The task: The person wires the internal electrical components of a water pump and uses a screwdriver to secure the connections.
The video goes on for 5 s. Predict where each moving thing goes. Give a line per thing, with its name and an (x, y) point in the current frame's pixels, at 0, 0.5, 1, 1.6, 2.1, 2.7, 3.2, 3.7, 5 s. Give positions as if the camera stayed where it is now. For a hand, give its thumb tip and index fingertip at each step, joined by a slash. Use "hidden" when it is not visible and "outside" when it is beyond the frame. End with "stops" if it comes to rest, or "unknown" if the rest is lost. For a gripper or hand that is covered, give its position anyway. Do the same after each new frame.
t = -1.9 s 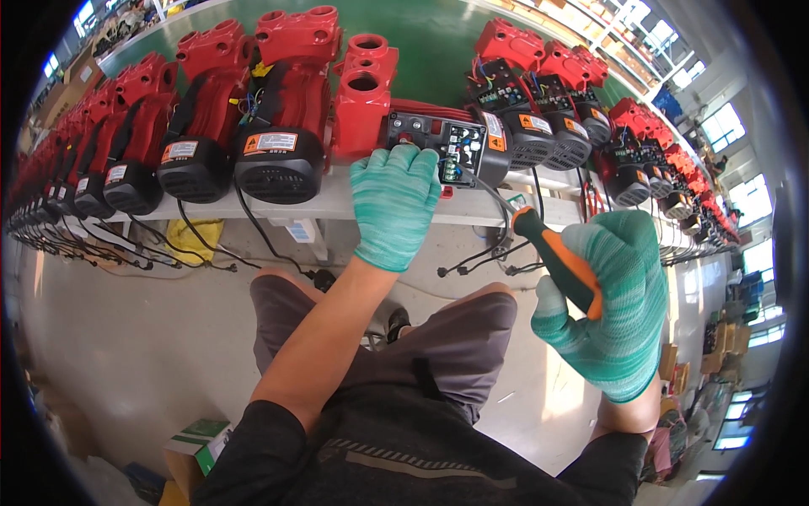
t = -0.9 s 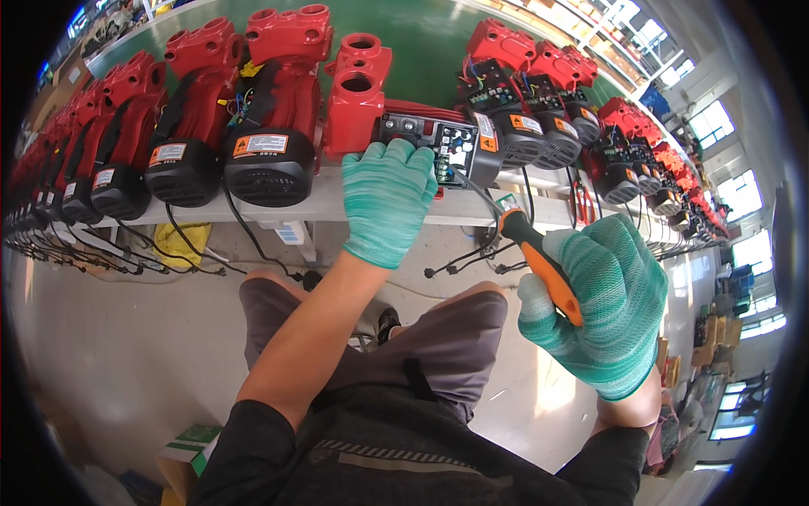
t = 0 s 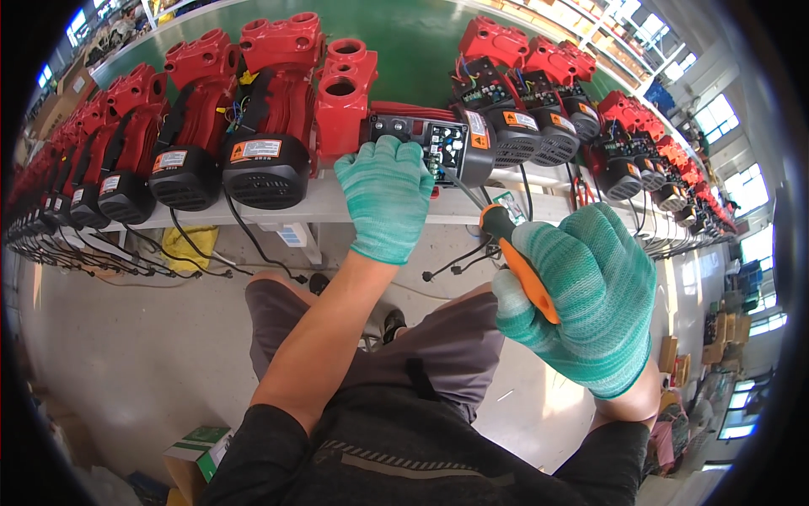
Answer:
right hand: (514, 270)/(528, 235) (512, 273)/(532, 239) (512, 275)/(528, 241) (536, 278)/(526, 238) (545, 282)/(524, 238) (538, 285)/(521, 241) (540, 286)/(520, 246) (520, 305)/(515, 271) (505, 306)/(504, 248)

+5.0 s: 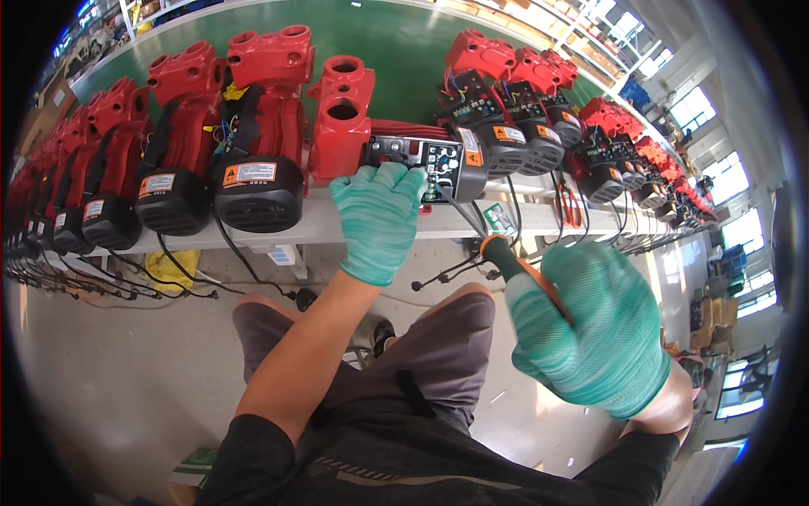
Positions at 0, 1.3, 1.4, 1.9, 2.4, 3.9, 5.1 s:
orange and black screwdriver: (503, 257) (492, 250) (494, 250) (491, 253) (507, 252) (515, 311) (459, 180)
left hand: (415, 186)/(418, 175) (417, 187)/(419, 177) (415, 186)/(417, 176) (417, 185)/(419, 178) (418, 189)/(420, 180) (407, 182)/(406, 174) (409, 213)/(409, 192)
right hand: (513, 322)/(514, 271) (517, 295)/(508, 259) (533, 298)/(511, 266) (513, 302)/(511, 278) (522, 292)/(508, 286) (526, 357)/(516, 340) (427, 214)/(427, 216)

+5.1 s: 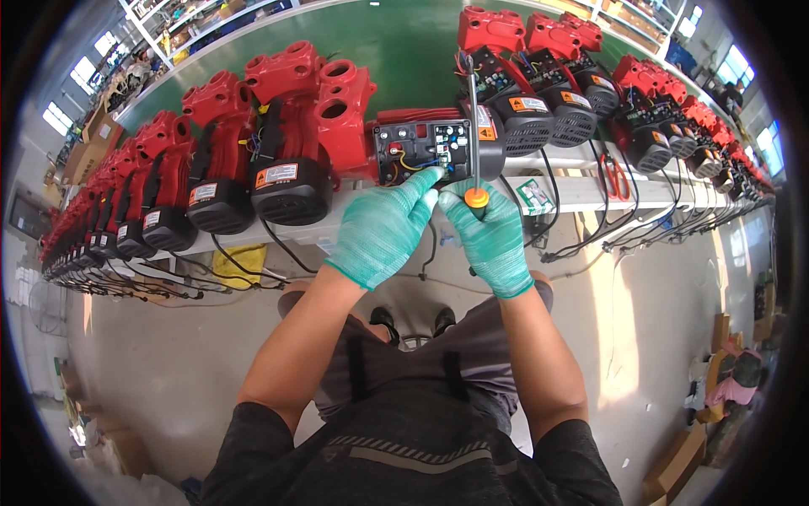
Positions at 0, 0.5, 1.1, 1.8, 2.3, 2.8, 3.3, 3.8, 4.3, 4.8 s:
orange and black screwdriver: (475, 158) (452, 148) (523, 231) (533, 230) (528, 233) (524, 233) (516, 235) (519, 233) (481, 235) (460, 223)
left hand: (430, 197)/(430, 176) (427, 182)/(427, 171) (427, 178)/(427, 174) (426, 172)/(427, 169) (425, 172)/(426, 167) (424, 170)/(425, 165) (425, 171)/(426, 166) (425, 171)/(425, 165) (426, 169)/(426, 165) (426, 178)/(424, 176)
right hand: (446, 195)/(449, 198) (441, 181)/(447, 188) (528, 281)/(540, 236) (548, 267)/(584, 260) (536, 264)/(568, 255) (538, 265)/(557, 257) (530, 269)/(545, 260) (540, 269)/(549, 266) (477, 302)/(490, 271) (483, 267)/(464, 249)

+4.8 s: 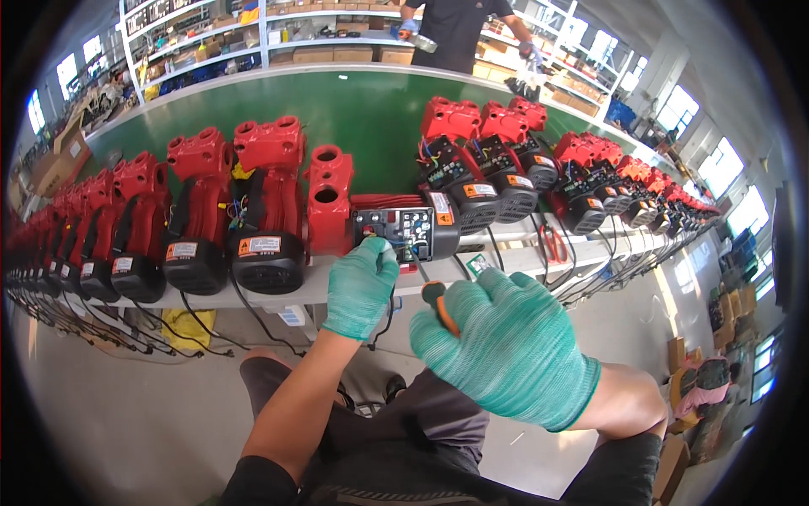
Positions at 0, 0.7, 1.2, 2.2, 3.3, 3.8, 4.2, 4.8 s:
orange and black screwdriver: (434, 293) (454, 302) (464, 300) stops
right hand: (453, 326)/(439, 313) (480, 341)/(468, 317) (495, 340)/(481, 309) (486, 346)/(476, 324) (479, 341)/(480, 319) (475, 356)/(462, 331) (484, 348)/(472, 314) (465, 353)/(475, 307)

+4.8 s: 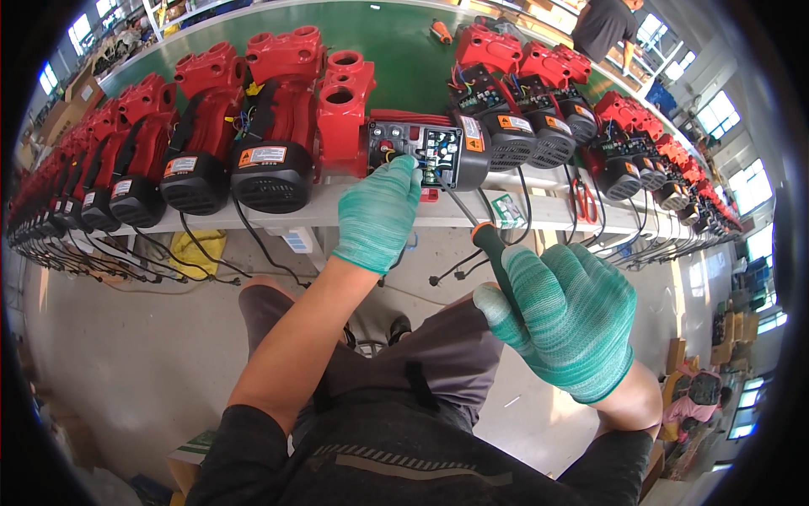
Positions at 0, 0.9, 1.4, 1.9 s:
right hand: (483, 301)/(503, 245) (511, 296)/(508, 246) (518, 299)/(510, 259) (486, 303)/(486, 262)

